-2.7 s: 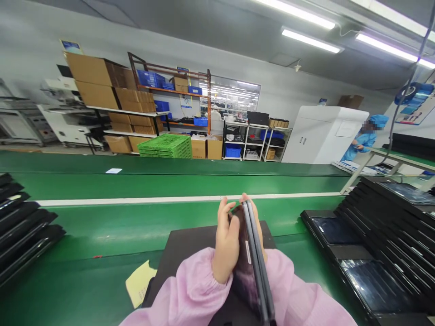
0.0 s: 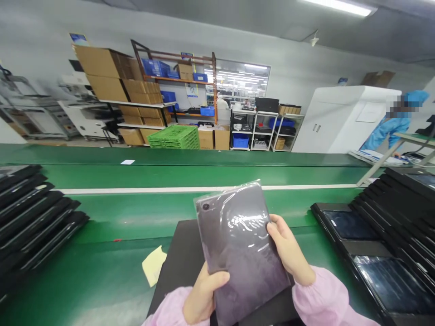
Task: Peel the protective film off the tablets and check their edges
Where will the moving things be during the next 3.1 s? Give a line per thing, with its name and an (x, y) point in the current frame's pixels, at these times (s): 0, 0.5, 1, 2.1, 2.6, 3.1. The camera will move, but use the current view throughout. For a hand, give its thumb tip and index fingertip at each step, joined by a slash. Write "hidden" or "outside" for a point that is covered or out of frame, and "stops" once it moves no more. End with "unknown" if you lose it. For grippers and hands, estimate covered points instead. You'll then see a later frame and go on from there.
gray tablet: hidden hidden hidden (198, 268) (244, 261) (224, 258)
gray tablet: (243, 252) (245, 257) (253, 266) (269, 270) (254, 206) (254, 206)
left hand: (230, 277)/(230, 247) (229, 282)/(230, 261) (228, 286)/(234, 262) (172, 299)/(172, 291) (217, 300)/(221, 282) (205, 284)/(212, 267)
right hand: (266, 223)/(264, 221) (240, 251)/(241, 265) unknown

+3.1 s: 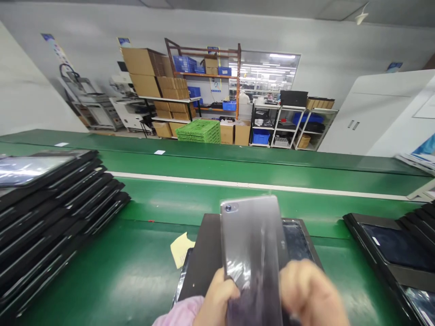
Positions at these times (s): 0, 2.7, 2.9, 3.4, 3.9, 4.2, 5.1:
gray tablet: (253, 263) (244, 205) stops
clear protective film: hidden (223, 267) (223, 267) (227, 285) outside outside (227, 244)
left hand: (235, 288)/(241, 271) (234, 190)/(231, 189) (214, 217)/(214, 210) (201, 296)/(203, 271) (201, 283)/(199, 261) (202, 278)/(203, 278) (211, 245)/(206, 225)
right hand: (298, 280)/(298, 306) (293, 209)/(297, 207) (294, 208)/(294, 207) (243, 226)/(242, 229) outside (257, 312)/(241, 310) (241, 262)/(238, 261)

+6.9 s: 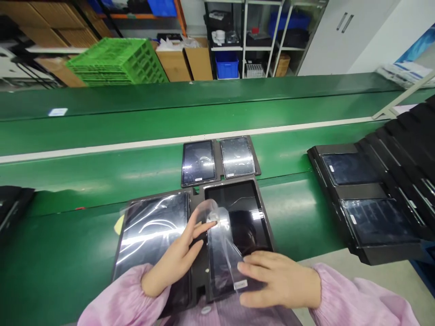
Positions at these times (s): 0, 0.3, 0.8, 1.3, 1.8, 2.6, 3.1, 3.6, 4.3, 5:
gray tablet: (153, 244) (153, 244) (153, 244) (153, 244) (153, 244) (139, 264) (161, 264) (147, 300) outside (166, 306)
gray tablet: (238, 235) (238, 235) (238, 235) (238, 235) (237, 236) (154, 290) (153, 264) (124, 298) outside (157, 311)
clear protective film: (153, 244) (153, 244) (153, 244) (153, 244) (153, 244) (150, 256) hidden hidden hidden hidden
clear protective film: (223, 249) (238, 236) (224, 179) (229, 176) (239, 233) (185, 263) (166, 254) hidden hidden (173, 286)
left hand: (199, 238)/(196, 209) (198, 228)/(206, 202) (209, 207)/(205, 197) (205, 207)/(207, 197) (201, 265)/(225, 260) (126, 265)/(135, 245) (117, 260)/(122, 241) outside/(92, 297) outside (83, 259)/(130, 247)
right hand: (257, 288)/(243, 294) (246, 229)/(249, 230) (238, 178)/(242, 184) (242, 176)/(243, 181) (260, 198)/(265, 206) (180, 236)/(195, 222) (156, 223)/(167, 220) outside/(153, 284) unknown

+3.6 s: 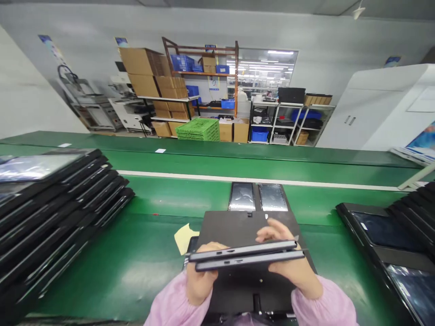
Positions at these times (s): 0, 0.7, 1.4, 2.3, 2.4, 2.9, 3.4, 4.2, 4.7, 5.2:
gray tablet: (249, 262) (269, 288) (253, 273) (258, 257) (259, 257) (259, 258) (259, 259) (261, 279) (262, 266) (263, 242)
gray tablet: (243, 251) (265, 278) (256, 268) (252, 251) (253, 251) (253, 250) (252, 252) (253, 273) (257, 264) (258, 241)
left hand: (215, 267)/(217, 253) (237, 313)/(236, 276) (222, 226)/(229, 234) (251, 212)/(251, 204) (251, 213)/(252, 204) (251, 214)/(251, 204) (252, 219)/(252, 203) (253, 223)/(249, 202) unknown
right hand: (265, 263)/(264, 242) (301, 300)/(284, 266) (274, 274)/(263, 248) (252, 212)/(251, 205) (253, 211)/(252, 206) (252, 211)/(252, 206) (252, 219)/(251, 206) (254, 224)/(254, 204) (268, 250)/(269, 228) (256, 195)/(254, 184)

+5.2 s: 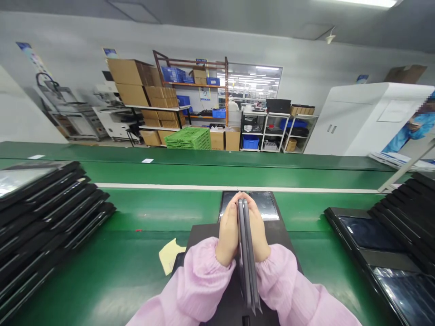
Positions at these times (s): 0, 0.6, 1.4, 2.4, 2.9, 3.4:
gray tablet: (251, 254) (249, 240) (261, 259) (267, 273) (267, 266) (270, 311)
gray tablet: (244, 254) (242, 240) (254, 259) (261, 273) (260, 266) (264, 310)
left hand: (234, 201)/(243, 194) (231, 195)/(239, 191) (243, 219)/(246, 199) (246, 233)/(251, 219) (246, 240)/(250, 222) (248, 225)/(250, 218)
right hand: (242, 205)/(241, 194) (239, 200)/(236, 191) (252, 224)/(246, 207) (258, 236)/(251, 221) (260, 238)/(250, 223) (254, 233)/(248, 223)

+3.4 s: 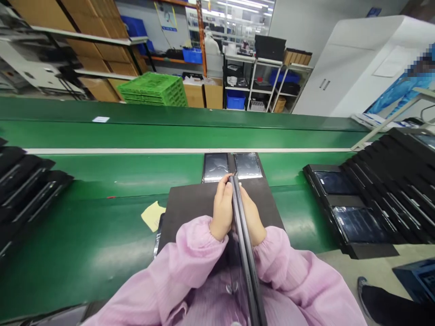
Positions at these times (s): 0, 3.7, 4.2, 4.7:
gray tablet: (249, 249) (259, 207) (254, 203) (254, 203)
gray tablet: (243, 249) hidden (215, 220) (224, 217)
right hand: (234, 188)/(229, 179) (249, 213)/(243, 198) (234, 205)/(245, 215) (230, 220)/(237, 226)

